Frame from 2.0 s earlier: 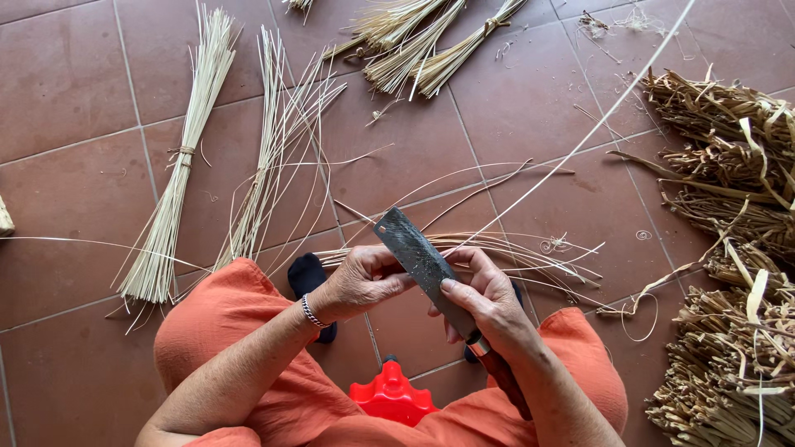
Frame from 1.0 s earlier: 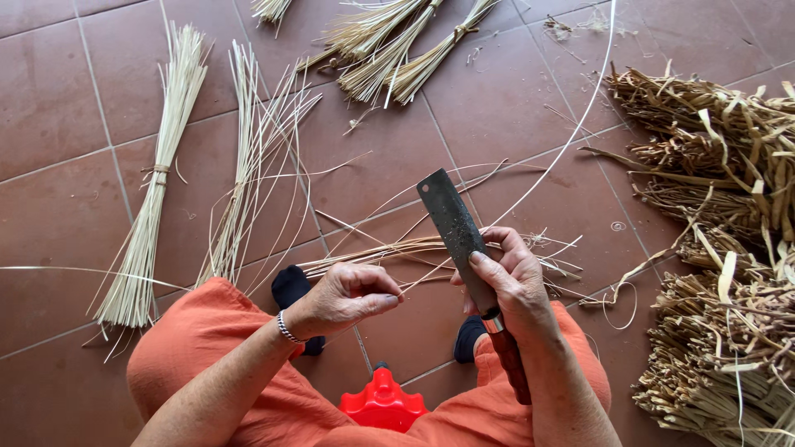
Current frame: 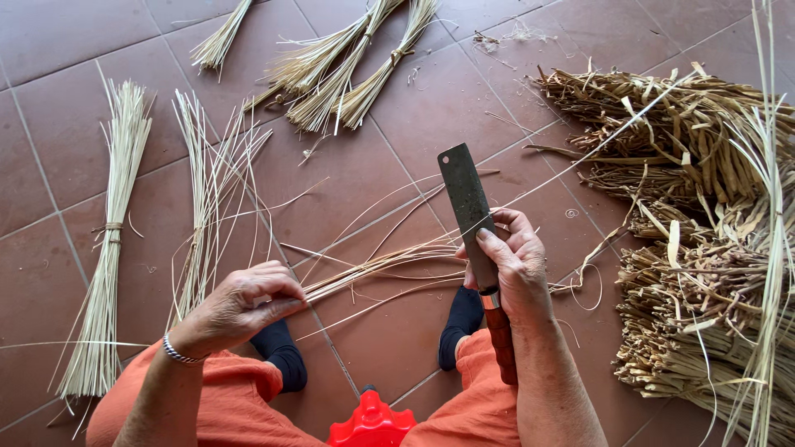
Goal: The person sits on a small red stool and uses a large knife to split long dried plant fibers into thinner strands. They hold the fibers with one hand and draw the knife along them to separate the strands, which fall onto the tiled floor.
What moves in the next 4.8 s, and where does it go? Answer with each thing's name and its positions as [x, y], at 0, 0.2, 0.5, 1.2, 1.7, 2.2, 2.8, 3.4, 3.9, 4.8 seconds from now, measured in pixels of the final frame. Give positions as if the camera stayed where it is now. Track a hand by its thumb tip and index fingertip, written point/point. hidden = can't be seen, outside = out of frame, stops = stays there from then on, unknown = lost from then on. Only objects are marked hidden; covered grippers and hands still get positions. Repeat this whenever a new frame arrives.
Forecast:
large knife with wooden handle: [483, 263] [497, 256] [464, 265] [477, 265] [523, 263] [561, 270] [548, 279] [452, 275] [446, 270] [468, 270]
long thin pale fiber strand: [509, 204] [501, 209] [492, 209] [488, 216] [476, 232] [464, 248] [433, 216] [384, 264] [265, 294] [301, 275]
left hand: [299, 309]/[301, 301] [277, 299]/[280, 291] [302, 290]/[312, 263] [312, 278]/[313, 270] [289, 281]/[290, 272] [279, 279]/[283, 269] [294, 283]/[300, 270] [372, 280]/[381, 261] [347, 263]/[349, 246] [355, 267]/[356, 254]
right hand: [483, 231]/[486, 217] [500, 221]/[504, 207] [467, 231]/[471, 219] [483, 232]/[487, 220] [535, 232]/[539, 219] [581, 238]/[584, 226] [564, 241]/[558, 210] [454, 244]/[435, 221] [441, 240]/[468, 189] [466, 234]/[462, 208]

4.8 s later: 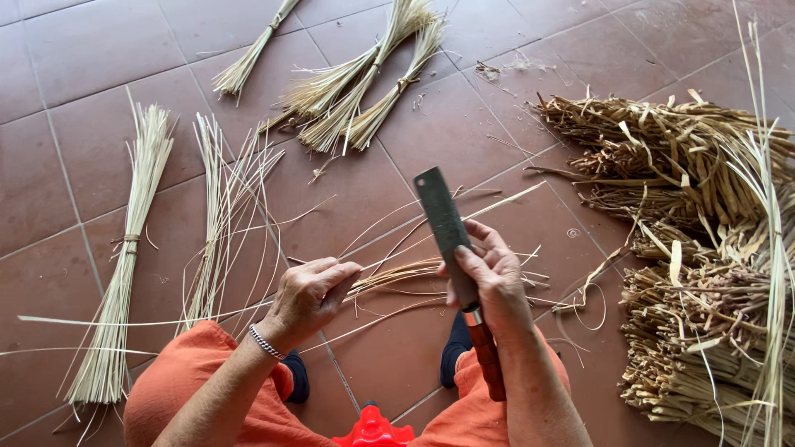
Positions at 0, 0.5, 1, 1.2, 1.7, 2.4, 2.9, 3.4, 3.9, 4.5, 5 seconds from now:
large knife with wooden handle: [465, 284] [463, 284] [498, 275] [533, 268] [519, 255] [539, 261] [522, 278] [440, 291] [465, 259] [400, 311] [410, 301]
long thin pale fiber strand: [304, 288] [302, 292] [295, 292] [270, 289] [210, 262] [219, 253] hidden hidden hidden hidden hidden
long thin tan fiber strand: [393, 212] [393, 212] [393, 212] [393, 212] [393, 212] [393, 212] [419, 192] [479, 165] [474, 194] [463, 194] [470, 186]
left hand: [356, 280]/[357, 268] [352, 289]/[354, 275] [335, 288]/[339, 274] [303, 277]/[309, 267] [213, 238]/[220, 231] [354, 267]/[348, 254] [376, 236]/[376, 225] [383, 269]/[388, 263] [349, 293]/[363, 288] [358, 299]/[367, 292] [363, 304]/[371, 300]
right hand: [462, 249]/[459, 225] [461, 250]/[460, 229] [502, 239]/[502, 223] [544, 230]/[545, 214] [524, 231]/[525, 220] [548, 245]/[550, 233] [525, 251]/[524, 230] [433, 259]/[419, 235] [465, 224]/[454, 199] [383, 282]/[379, 274] [397, 273]/[393, 265]

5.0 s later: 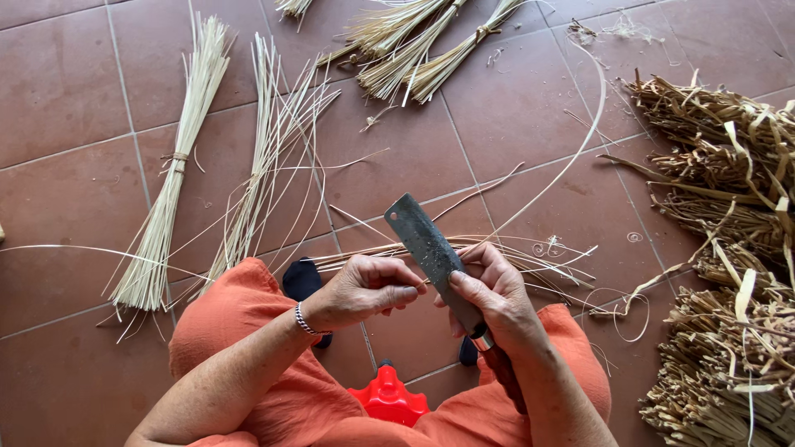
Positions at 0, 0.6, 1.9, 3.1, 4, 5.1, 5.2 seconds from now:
large knife with wooden handle: [465, 305] [499, 297] [516, 293] [523, 282] [576, 287] [527, 293] [538, 292]
long thin tan fiber strand: [553, 183] [597, 204] [600, 223] [567, 227] [535, 236] [474, 253] [468, 254]
left hand: [411, 295]/[420, 292] [390, 306]/[401, 305] [376, 281]/[391, 257] [380, 267]/[387, 262] [311, 241]/[320, 235] [379, 277]/[388, 274] [371, 274]/[380, 271]
right hand: [456, 272]/[452, 261] [499, 266]/[499, 254] [527, 258]/[533, 248] [534, 251]/[541, 239] [596, 252]/[603, 247] [537, 260]/[543, 249] [551, 259]/[556, 250]

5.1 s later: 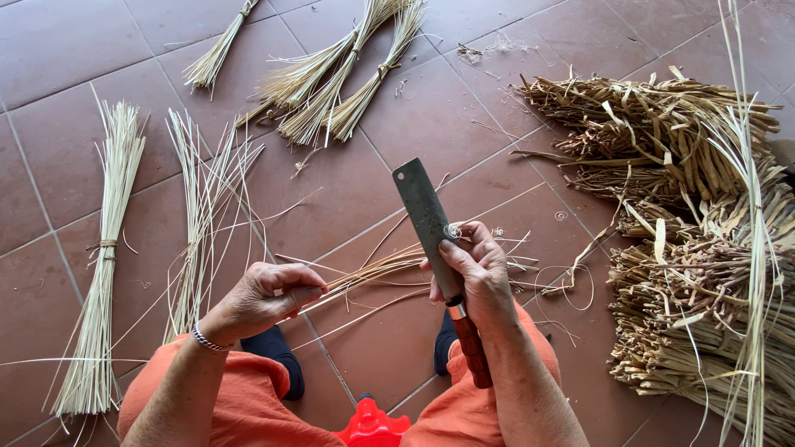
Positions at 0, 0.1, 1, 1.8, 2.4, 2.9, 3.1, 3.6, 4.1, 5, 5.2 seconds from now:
large knife with wooden handle: [447, 273] [457, 270] [498, 281] [401, 308] [432, 298] [472, 291] [491, 291] [533, 297] [500, 306] [371, 320] [378, 312]
long thin tan fiber strand: [404, 255] [399, 257] [303, 270] [337, 283] [330, 292] [322, 313] [312, 314] [298, 319] [282, 302] [296, 244] [327, 224]
left hand: [317, 297]/[325, 292] [310, 296]/[317, 291] [319, 268]/[320, 259] [363, 280]/[370, 268] [364, 296]/[365, 289] [346, 313]/[349, 306] [338, 317]/[341, 311] [312, 323]/[320, 316] [314, 304]/[319, 295] [264, 239]/[277, 244] [230, 204]/[239, 212]
right hand: [447, 242]/[451, 232] [460, 239]/[463, 231] [502, 248]/[498, 235] [391, 274]/[385, 267] [425, 262]/[421, 257] [470, 255]/[466, 250] [492, 254]/[491, 249] [541, 259]/[539, 255] [502, 277]/[496, 244] [377, 297]/[367, 264] [389, 296]/[391, 252]

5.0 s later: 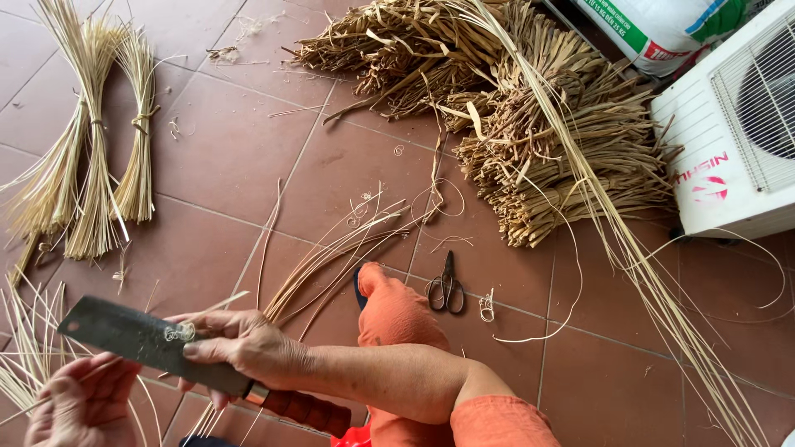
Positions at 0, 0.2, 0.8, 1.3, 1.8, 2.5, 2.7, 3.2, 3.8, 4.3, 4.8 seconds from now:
large knife with wooden handle: [209, 370] [211, 358] [208, 377] [238, 331] [237, 316] [247, 310] [236, 336] [251, 306] [267, 269] [280, 259] [254, 299]
long thin tan fiber strand: [112, 354] [136, 311] [192, 210] [231, 167] [220, 164] [255, 203] [242, 223] [239, 230] [225, 259] [171, 322] [139, 382]
left hand: [60, 379]/[88, 370] [11, 370]/[36, 367] [164, 382]/[173, 385] [187, 354]/[198, 348] [180, 381]/[191, 373] [184, 353]/[178, 336] [173, 338]/[171, 324] [181, 350]/[181, 349] [143, 389]/[147, 384] [105, 403]/[111, 386] [168, 363]/[169, 357]
right hand: [191, 348]/[172, 325] [200, 340]/[193, 296] [188, 374]/[160, 356] [201, 314]/[190, 305] [206, 296]/[205, 288] [217, 286]/[220, 273] [204, 314]/[203, 304] [217, 289]/[220, 286] [242, 246]/[244, 245] [257, 231]/[260, 225] [223, 272]/[226, 267]

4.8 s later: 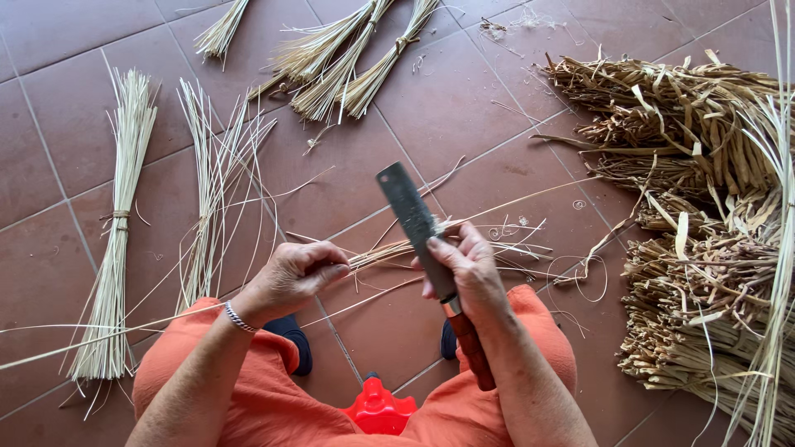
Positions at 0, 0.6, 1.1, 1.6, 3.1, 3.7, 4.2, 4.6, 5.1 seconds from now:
large knife with wooden handle: [439, 276] [495, 263] [538, 266] [535, 248] [553, 263] [470, 286] [405, 286] [420, 274] [405, 278]
long thin tan fiber strand: [323, 269] [302, 278] [260, 280] [152, 314] hidden hidden hidden hidden hidden
thin light-brown fiber strand: hidden hidden hidden hidden [438, 237] [433, 207] [413, 180] [392, 166] [399, 161]
left hand: [346, 271]/[348, 266] [308, 278]/[311, 277] [278, 278]/[282, 278] [206, 222]/[209, 219] [348, 271]/[357, 271] [345, 242]/[352, 239] [346, 260]/[356, 254] [306, 276]/[314, 273] [289, 277]/[304, 259]
right hand: [436, 238]/[435, 234] [495, 226]/[498, 221] [545, 229]/[547, 224] [539, 222]/[542, 213] [560, 238]/[571, 214] [470, 253]/[453, 222] [393, 248]/[382, 241] [414, 234]/[408, 231] [402, 234]/[401, 230]

